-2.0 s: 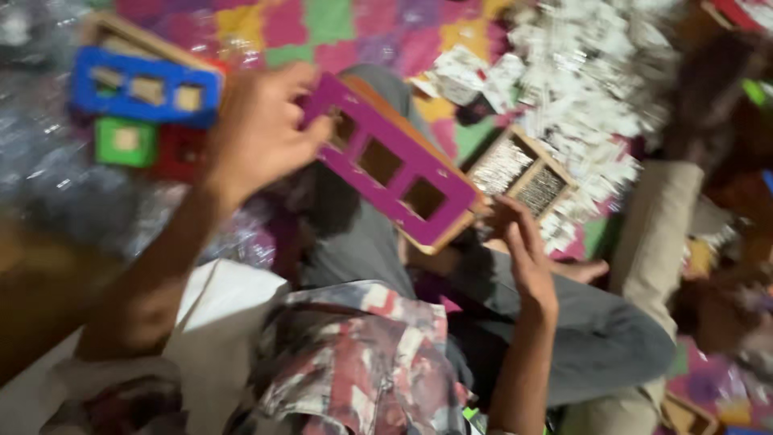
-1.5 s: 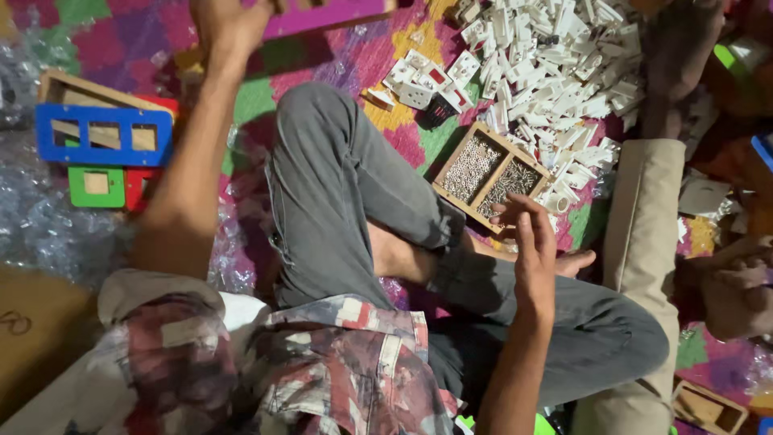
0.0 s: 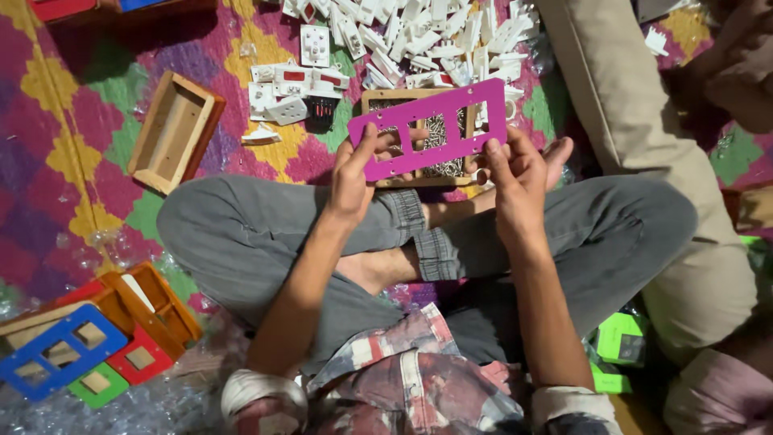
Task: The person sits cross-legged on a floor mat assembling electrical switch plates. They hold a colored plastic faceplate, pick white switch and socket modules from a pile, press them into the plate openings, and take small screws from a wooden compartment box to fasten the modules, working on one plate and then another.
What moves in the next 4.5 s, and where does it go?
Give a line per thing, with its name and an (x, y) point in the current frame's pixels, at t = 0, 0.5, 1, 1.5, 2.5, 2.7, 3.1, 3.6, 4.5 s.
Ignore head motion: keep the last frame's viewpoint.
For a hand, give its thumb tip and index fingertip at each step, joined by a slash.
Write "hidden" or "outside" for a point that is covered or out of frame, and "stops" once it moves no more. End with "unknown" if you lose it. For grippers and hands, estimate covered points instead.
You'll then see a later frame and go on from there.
magenta three-opening faceplate: (428, 130) (412, 128) (414, 130) (413, 147) (404, 134) (398, 132) (392, 131) (401, 125) (424, 154)
left hand: (368, 124)/(401, 120) (328, 113)/(392, 120) (368, 129)/(380, 126) (389, 157)/(385, 150) (389, 150)/(380, 138) (383, 147)/(374, 142) (379, 150)/(366, 137) (389, 140)/(381, 131) (411, 152)/(409, 146)
right hand: (491, 144)/(486, 127) (468, 143)/(465, 129) (466, 141)/(465, 143) (447, 164)/(459, 158) (478, 148)/(498, 119) (466, 152)/(489, 113) (475, 156)/(503, 115) (486, 146)/(519, 115) (463, 143)/(497, 103)

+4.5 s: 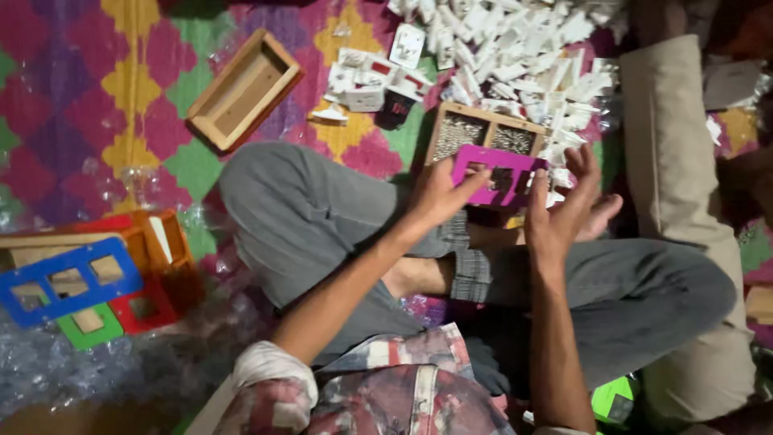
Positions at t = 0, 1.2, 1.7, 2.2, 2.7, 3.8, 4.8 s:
magenta three-opening faceplate: (498, 176) (453, 146) (483, 157) (512, 166) (530, 152) (522, 179) (480, 125)
white socket module: hidden hidden (527, 160) (561, 172) (495, 164) (487, 176) (433, 139)
left hand: (487, 171)/(484, 165) (442, 138)/(436, 129) (449, 145)/(460, 146) (483, 176)/(485, 145) (482, 170)/(485, 142) (483, 175)/(489, 157) (432, 141)/(434, 114)
right hand: (540, 175)/(588, 147) (385, 44)/(371, 22) (512, 154)/(532, 141) (552, 164)/(554, 143) (476, 193)/(527, 138) (485, 206)/(514, 153) (500, 185)/(500, 179)

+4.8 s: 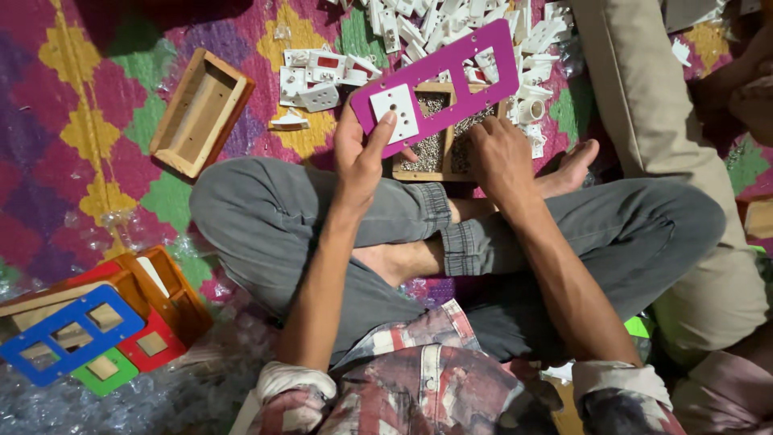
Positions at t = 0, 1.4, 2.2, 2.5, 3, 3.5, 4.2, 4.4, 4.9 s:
magenta three-opening faceplate: (435, 89) (493, 122) (477, 137) (470, 141) (497, 140) (507, 124) (426, 75) (356, 69) (338, 69)
white socket module: (394, 114) (462, 140) (462, 143) (464, 149) (464, 147) (458, 123) (412, 101) (373, 110) (365, 113)
left hand: (392, 115)/(389, 88) (457, 148)/(458, 115) (460, 152)/(466, 116) (463, 160)/(469, 124) (461, 154)/(463, 119) (468, 151)/(453, 99) (419, 131)/(399, 96) (340, 115)/(377, 94) (313, 104)/(375, 80)
right hand: (474, 146)/(474, 139) (485, 143)/(484, 130) (475, 144)/(474, 136) (478, 149)/(491, 142) (493, 127)/(531, 94) (560, 100)/(547, 106) (505, 121)/(490, 110) (432, 161)/(422, 137) (419, 155)/(422, 149)

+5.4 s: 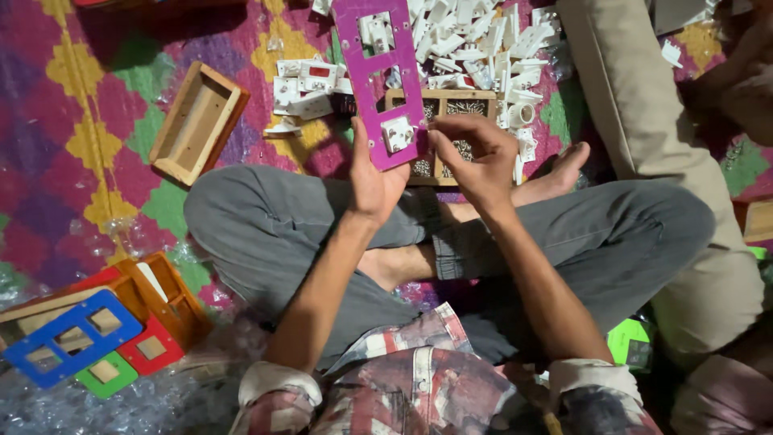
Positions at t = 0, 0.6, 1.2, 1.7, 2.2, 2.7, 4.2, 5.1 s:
right hand: (434, 136)/(439, 121) (423, 143)/(423, 126) (418, 145)/(428, 132) (421, 141)/(427, 127) (421, 141)/(425, 125) (414, 152)/(427, 120) (409, 161)/(426, 143) (408, 164)/(413, 127)

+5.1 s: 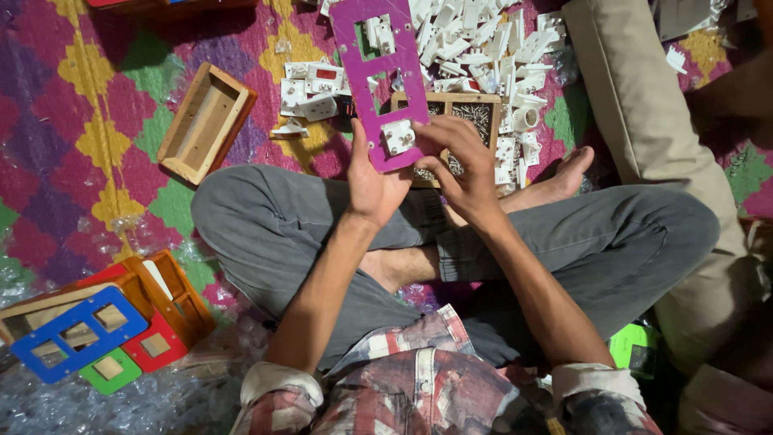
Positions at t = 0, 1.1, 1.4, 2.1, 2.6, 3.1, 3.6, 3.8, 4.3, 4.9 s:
magenta three-opening faceplate: (383, 85) (445, 81) (426, 97) (414, 108) (417, 113) (422, 110) (417, 103) (418, 104) (421, 107) (426, 111)
white socket module: (397, 137) (429, 136) (427, 149) (413, 158) (414, 166) (419, 161) stops
small metal screw: hidden hidden hidden hidden (456, 132) (466, 127) (442, 156) stops
left hand: (351, 119)/(402, 103) (429, 145)/(397, 110) (433, 146)/(430, 122) (421, 154)/(421, 133) (423, 162)/(417, 137) (430, 157)/(420, 134) (428, 149)/(416, 124) (429, 151)/(418, 126) (431, 153)/(414, 133) (432, 156)/(416, 134)
right hand: (414, 164)/(420, 127) (451, 131)/(443, 107) (451, 134)/(439, 110) (461, 155)/(458, 148) (459, 134)/(465, 129) (475, 135)/(475, 121) (447, 159)/(447, 153) (445, 158)/(443, 152) (447, 157)/(460, 137) (444, 159)/(458, 141)

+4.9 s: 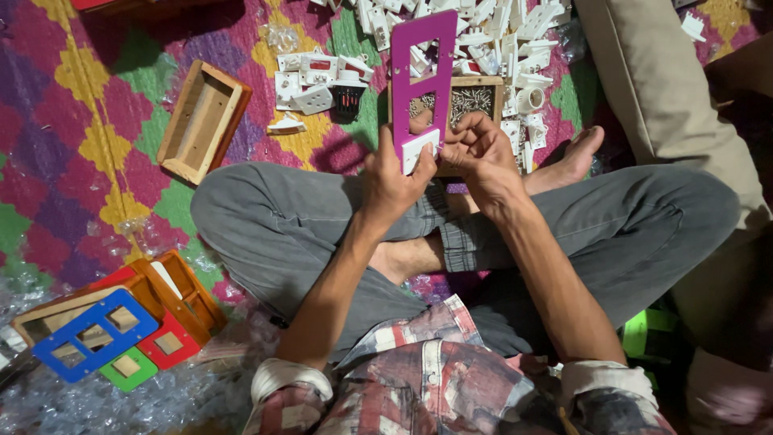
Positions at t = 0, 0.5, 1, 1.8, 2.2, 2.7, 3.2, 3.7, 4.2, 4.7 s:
magenta three-opening faceplate: (422, 99) (430, 100) (429, 101) (434, 95) (487, 192) (332, 110) (313, 109) (376, 128) (434, 157) (429, 154)
white socket module: (420, 151) (426, 153) (429, 153) (465, 140) (522, 190) (319, 66) (297, 65) (372, 83) (441, 118) (436, 115)
left hand: (430, 146)/(412, 124) (435, 147)/(421, 123) (438, 148)/(423, 125) (466, 167)/(426, 117) (488, 222)/(526, 171) (295, 99)/(338, 67) (270, 103)/(329, 68) (343, 114)/(386, 93) (409, 138)/(452, 138) (402, 134)/(446, 131)
right hand: (444, 148)/(457, 129) (443, 149)/(457, 134) (449, 150)/(469, 139) (499, 124)/(489, 123) (538, 144)/(529, 136) (438, 156)/(434, 138) (409, 151)/(402, 143) (440, 147)/(431, 134) (468, 123)/(472, 114) (457, 122)/(462, 108)

